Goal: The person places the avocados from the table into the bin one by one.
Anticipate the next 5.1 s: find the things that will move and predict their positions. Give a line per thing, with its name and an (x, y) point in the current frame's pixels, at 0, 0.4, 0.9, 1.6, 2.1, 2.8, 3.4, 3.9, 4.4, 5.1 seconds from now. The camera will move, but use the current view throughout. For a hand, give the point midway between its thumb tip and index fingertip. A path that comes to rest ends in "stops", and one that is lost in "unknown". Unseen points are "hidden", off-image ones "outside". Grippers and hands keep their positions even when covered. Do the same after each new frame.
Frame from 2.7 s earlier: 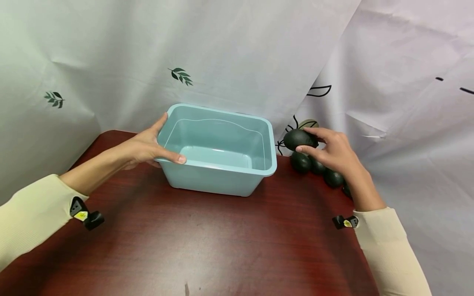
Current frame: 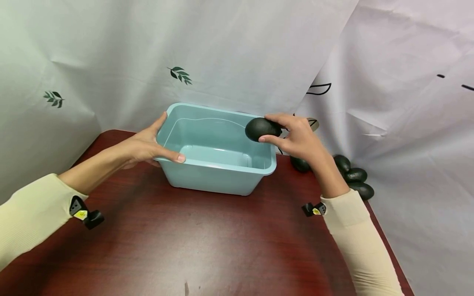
dark green avocado: (263, 130) (255, 133) (246, 136) (183, 153) stops
right hand: (260, 130) (253, 133) (244, 136) (246, 138) (249, 139) (254, 141) (262, 140) (268, 141) (275, 141) (281, 144)

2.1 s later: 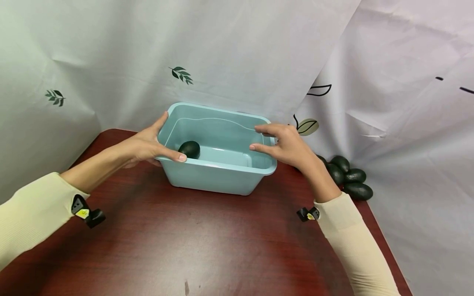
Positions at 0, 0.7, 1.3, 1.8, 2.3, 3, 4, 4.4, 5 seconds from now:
right hand: (250, 139) (255, 141) (263, 140) (269, 141) (276, 141) (282, 145) (289, 150) (290, 152) (294, 153)

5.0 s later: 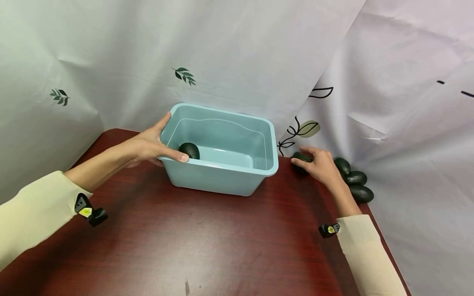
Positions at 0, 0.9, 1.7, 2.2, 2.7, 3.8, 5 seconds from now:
dark green avocado: (302, 163) (302, 163) (302, 162) (302, 161) (300, 162) (300, 159) (304, 149)
right hand: (295, 154) (298, 156) (300, 156) (300, 159) (298, 161) (299, 159) (303, 149)

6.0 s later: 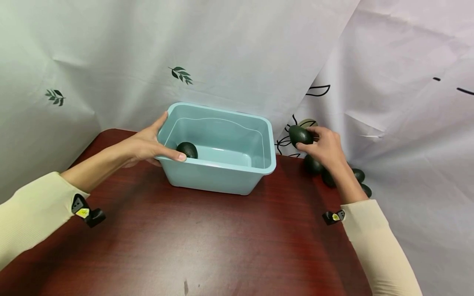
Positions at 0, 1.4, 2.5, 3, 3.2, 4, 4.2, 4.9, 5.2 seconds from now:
dark green avocado: (301, 136) (287, 122) (266, 120) (258, 124) (256, 125) (233, 162) stops
right hand: (301, 136) (286, 122) (264, 120) (257, 123) (256, 124) (250, 130) (251, 129) (256, 128) (260, 127)

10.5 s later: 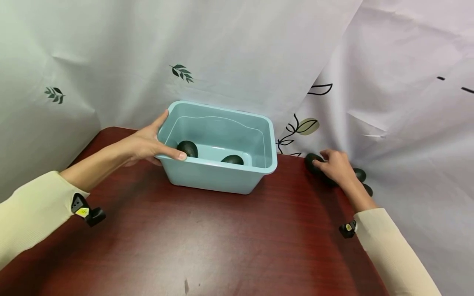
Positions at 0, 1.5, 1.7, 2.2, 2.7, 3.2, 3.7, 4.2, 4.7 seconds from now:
dark green avocado: (315, 164) (316, 163) (315, 163) (313, 162) (312, 162) (311, 161) (310, 160) (309, 153) (309, 146)
right hand: (316, 157) (318, 159) (318, 159) (314, 166) (312, 162) (310, 162) (310, 160) (309, 154) (308, 147)

